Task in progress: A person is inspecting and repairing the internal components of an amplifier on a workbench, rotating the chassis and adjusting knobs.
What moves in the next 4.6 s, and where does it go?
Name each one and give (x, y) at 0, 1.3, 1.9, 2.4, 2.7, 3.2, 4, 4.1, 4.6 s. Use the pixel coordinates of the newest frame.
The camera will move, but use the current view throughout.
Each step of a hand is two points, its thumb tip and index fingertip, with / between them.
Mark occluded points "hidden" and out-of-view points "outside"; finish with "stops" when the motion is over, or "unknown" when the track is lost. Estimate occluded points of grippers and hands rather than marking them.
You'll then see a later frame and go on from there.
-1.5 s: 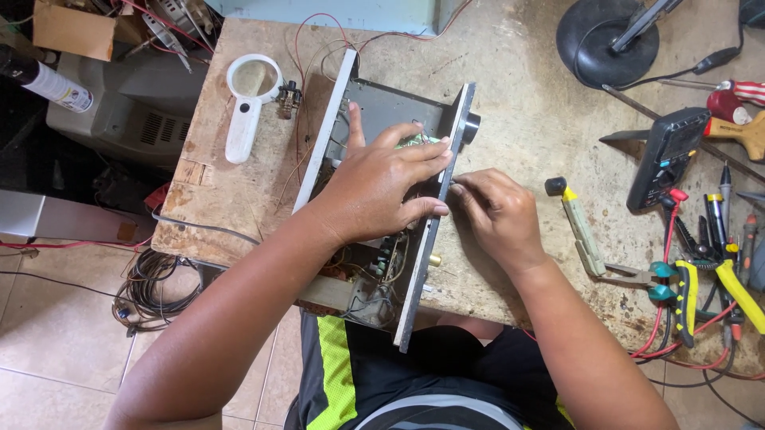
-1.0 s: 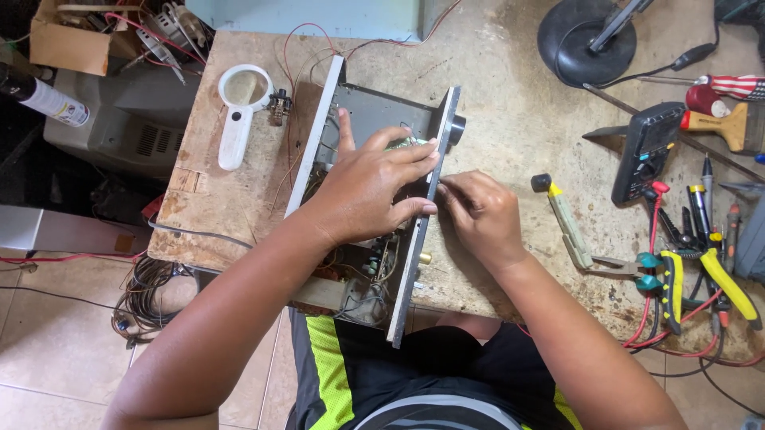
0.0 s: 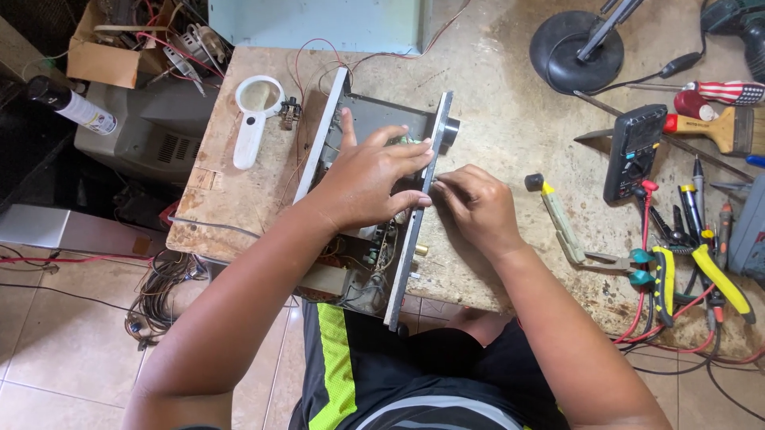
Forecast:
small black control knob: (533, 183) (447, 187) (436, 185) stops
left hand: (432, 200)/(428, 161) (431, 201)/(426, 160) (428, 199)/(426, 160) (420, 196)/(420, 159) (322, 178)/(317, 140) (257, 203)/(244, 184) (254, 197)/(243, 182) stops
right hand: (437, 185)/(437, 181) (449, 193)/(449, 171) (442, 190)/(445, 172) (439, 183)/(437, 173) (435, 194)/(442, 165) stops

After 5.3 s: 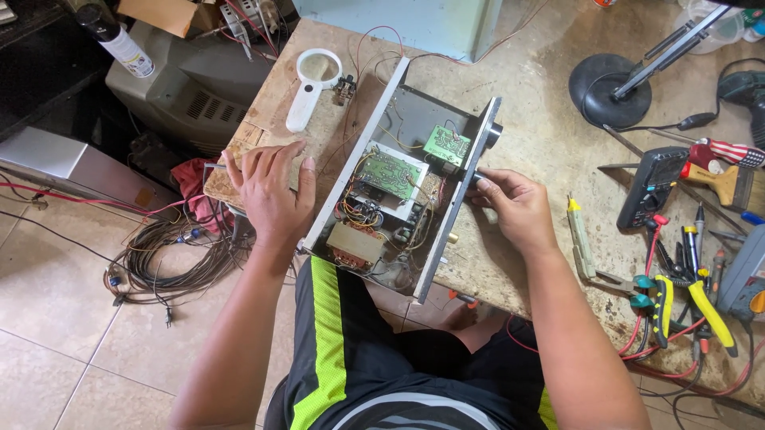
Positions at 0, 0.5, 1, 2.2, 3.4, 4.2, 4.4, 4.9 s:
left hand: (309, 160)/(304, 145) (313, 157)/(316, 142) (355, 174)/(354, 151) (220, 211)/(217, 189) (248, 233)/(248, 216) (320, 247)/(313, 215) (320, 246)/(312, 215) (288, 253)/(287, 221)

